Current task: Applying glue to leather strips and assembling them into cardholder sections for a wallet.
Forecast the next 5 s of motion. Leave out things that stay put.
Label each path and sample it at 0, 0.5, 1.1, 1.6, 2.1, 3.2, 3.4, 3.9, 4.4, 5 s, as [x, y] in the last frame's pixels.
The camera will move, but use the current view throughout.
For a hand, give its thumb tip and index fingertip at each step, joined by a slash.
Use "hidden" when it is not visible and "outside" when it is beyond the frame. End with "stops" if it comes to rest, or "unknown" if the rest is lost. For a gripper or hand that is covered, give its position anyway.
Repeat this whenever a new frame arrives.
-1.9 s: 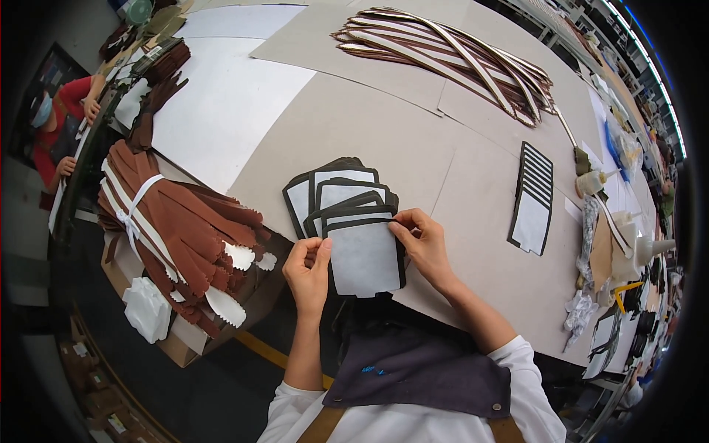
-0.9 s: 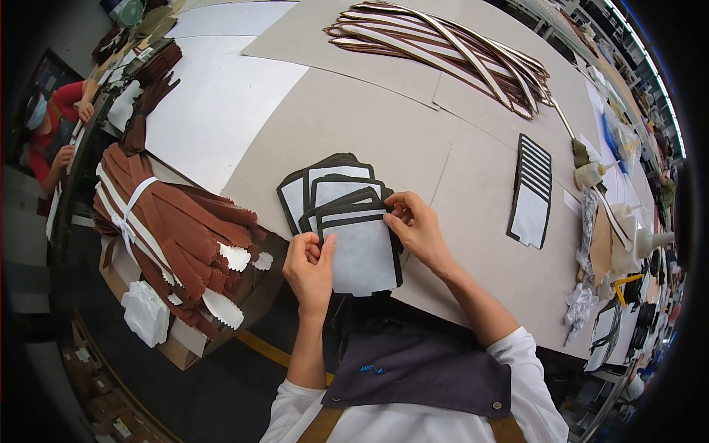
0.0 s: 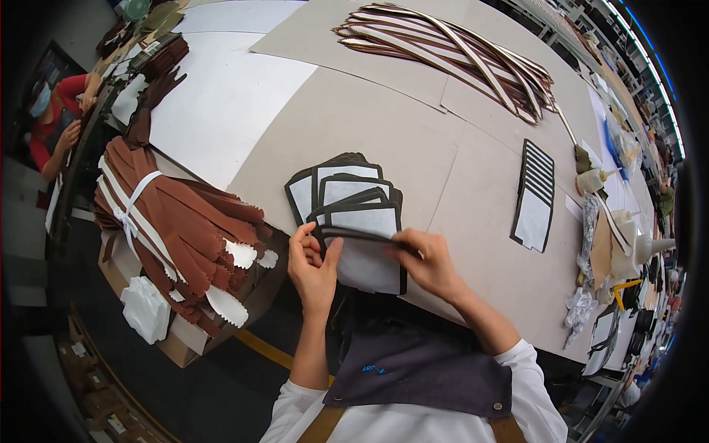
stack of black-edged grey card slot panels: [366, 258] [368, 261] [368, 262] [369, 259] [369, 272] [364, 258] stops
left hand: [339, 241]/[320, 233] [336, 239]/[328, 249] [334, 240]/[327, 251] [336, 238]/[328, 249] [338, 261]/[327, 268] [328, 245]/[322, 258] [328, 244]/[322, 257] [329, 244]/[323, 258] [329, 246]/[319, 249] [335, 251]/[330, 266]
right hand: [389, 252]/[396, 248] [396, 233]/[402, 238] [394, 234]/[404, 237] [391, 215]/[400, 212] [392, 263]/[396, 256] [388, 217]/[394, 213] [385, 214]/[391, 209] [382, 210]/[387, 197] [384, 238]/[383, 228] [388, 233]/[392, 213]

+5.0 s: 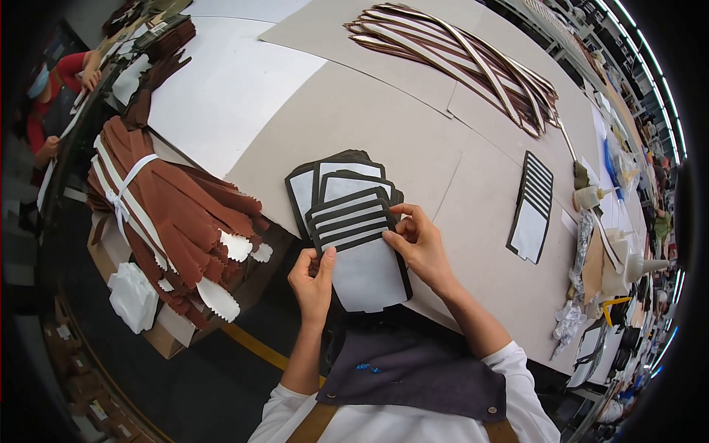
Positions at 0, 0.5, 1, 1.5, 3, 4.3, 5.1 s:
stack of black-edged grey card slot panels: [363, 257] [363, 252] [359, 261] [358, 263] [373, 257] [368, 264] [455, 305]
left hand: [332, 248]/[326, 264] [331, 249]/[322, 265] [336, 246]/[326, 261] [337, 245]/[326, 260] [345, 263]/[334, 281] [352, 259]/[339, 275] [377, 288]/[362, 273]
right hand: [387, 234]/[392, 214] [386, 231]/[391, 210] [354, 206]/[346, 196] [352, 207]/[350, 202] [398, 243]/[406, 249] [360, 209]/[356, 203] [443, 301]/[449, 288]

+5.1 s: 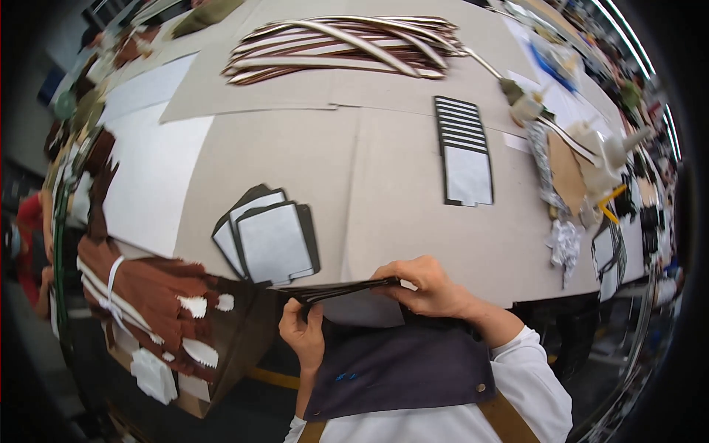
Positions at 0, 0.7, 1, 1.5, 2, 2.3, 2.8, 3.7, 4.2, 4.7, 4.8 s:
stack of black-edged grey card slot panels: [357, 301] [485, 236] [464, 214] [465, 213] [467, 210] [466, 211] [470, 206] [464, 209] stops
stack of black-edged grey card slot panels: [274, 244] [274, 244] [274, 244] [274, 244] [274, 244] [274, 244] [274, 244] [281, 267] [288, 259] stops
left hand: [321, 300]/[304, 291] [459, 238]/[448, 237] [442, 208]/[431, 210] [439, 205]/[428, 211] [440, 200]/[431, 207] [443, 215]/[436, 206] [375, 288]/[370, 271] [248, 253]/[240, 246] [256, 249]/[253, 255] stops
right hand: [381, 292]/[379, 279] [499, 237]/[496, 222] [481, 202]/[481, 204] [482, 200]/[488, 186] [483, 197]/[486, 185] [480, 199]/[485, 190] [434, 200]/[437, 186] [306, 248]/[298, 242] [309, 223]/[312, 222] stops

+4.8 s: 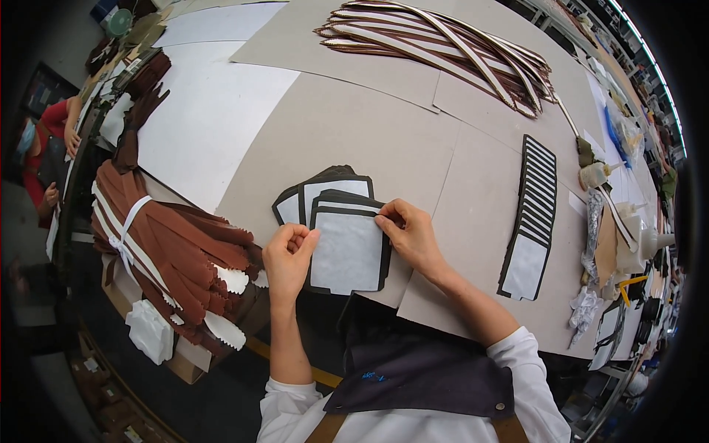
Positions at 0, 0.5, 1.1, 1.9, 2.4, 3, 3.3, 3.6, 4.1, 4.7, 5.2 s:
left hand: [315, 232]/[307, 238] [315, 213]/[302, 207] [308, 199]/[304, 202] [316, 245]/[311, 245] [315, 235]/[308, 239] [319, 235]/[310, 237] [321, 235]/[312, 234] [324, 235]/[311, 226] [323, 235]/[311, 217] [318, 239]/[310, 240] [314, 238]/[306, 242]
right hand: [379, 219]/[383, 217] [377, 217]/[381, 215] [375, 219]/[379, 216] [373, 225]/[374, 203] [381, 225]/[382, 212] [365, 207]/[366, 197] [361, 205]/[363, 195] [357, 204]/[361, 197] [354, 210]/[360, 201] [384, 228]/[386, 213] [380, 226]/[383, 213]

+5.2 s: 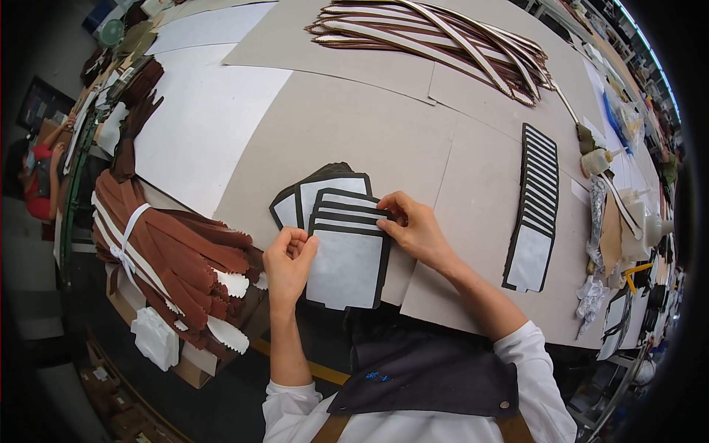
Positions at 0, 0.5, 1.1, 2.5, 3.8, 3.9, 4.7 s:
stack of black-edged grey card slot panels: [348, 251] [347, 252] [350, 252] [519, 278] stops
left hand: [314, 238]/[306, 242] [314, 235]/[309, 239] [315, 236]/[308, 239] [494, 273]/[488, 254] [508, 234]/[507, 228] [507, 233]/[506, 228] [504, 231]/[506, 222]
right hand: [380, 222]/[382, 209] [369, 199]/[371, 194] [371, 228]/[377, 216] [534, 272]/[548, 256] [529, 249]/[534, 245] [529, 250]/[534, 245] [537, 246]/[540, 241]

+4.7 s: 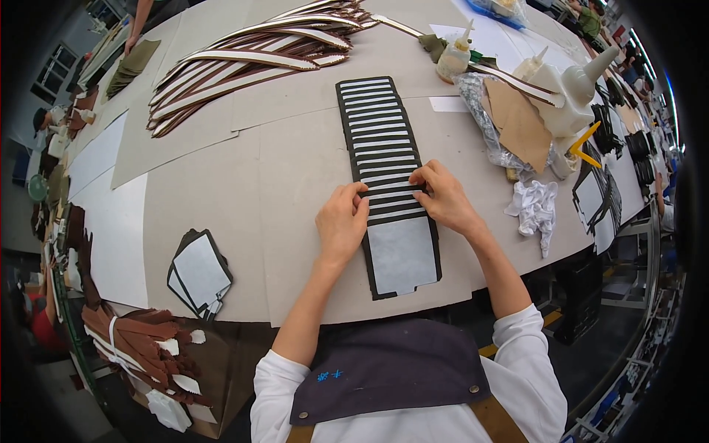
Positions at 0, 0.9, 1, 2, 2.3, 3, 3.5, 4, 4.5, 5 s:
stack of black-edged grey card slot panels: [400, 241] [402, 243] [402, 242] [408, 220] stops
small stack of black-edged grey card slot panels: [201, 272] [201, 272] [201, 272] [210, 268] [214, 273] [207, 286] [209, 282] [209, 282] [195, 301] [217, 292]
left hand: [364, 201]/[362, 192] [367, 197]/[359, 200] [369, 195]/[359, 200] [195, 276]/[182, 275] [198, 273]/[194, 277] [193, 287]/[197, 294] [192, 285]/[195, 295] [193, 286]/[195, 295] [189, 301]/[188, 302] [207, 299]/[214, 309]
right hand: [420, 192]/[418, 186] [419, 193]/[419, 182] [418, 191]/[420, 181] [212, 247]/[205, 227] [215, 249]/[212, 230] [209, 248]/[202, 236] [208, 241]/[204, 229] [207, 240]/[202, 230] [199, 272]/[197, 267] [212, 247]/[221, 245]

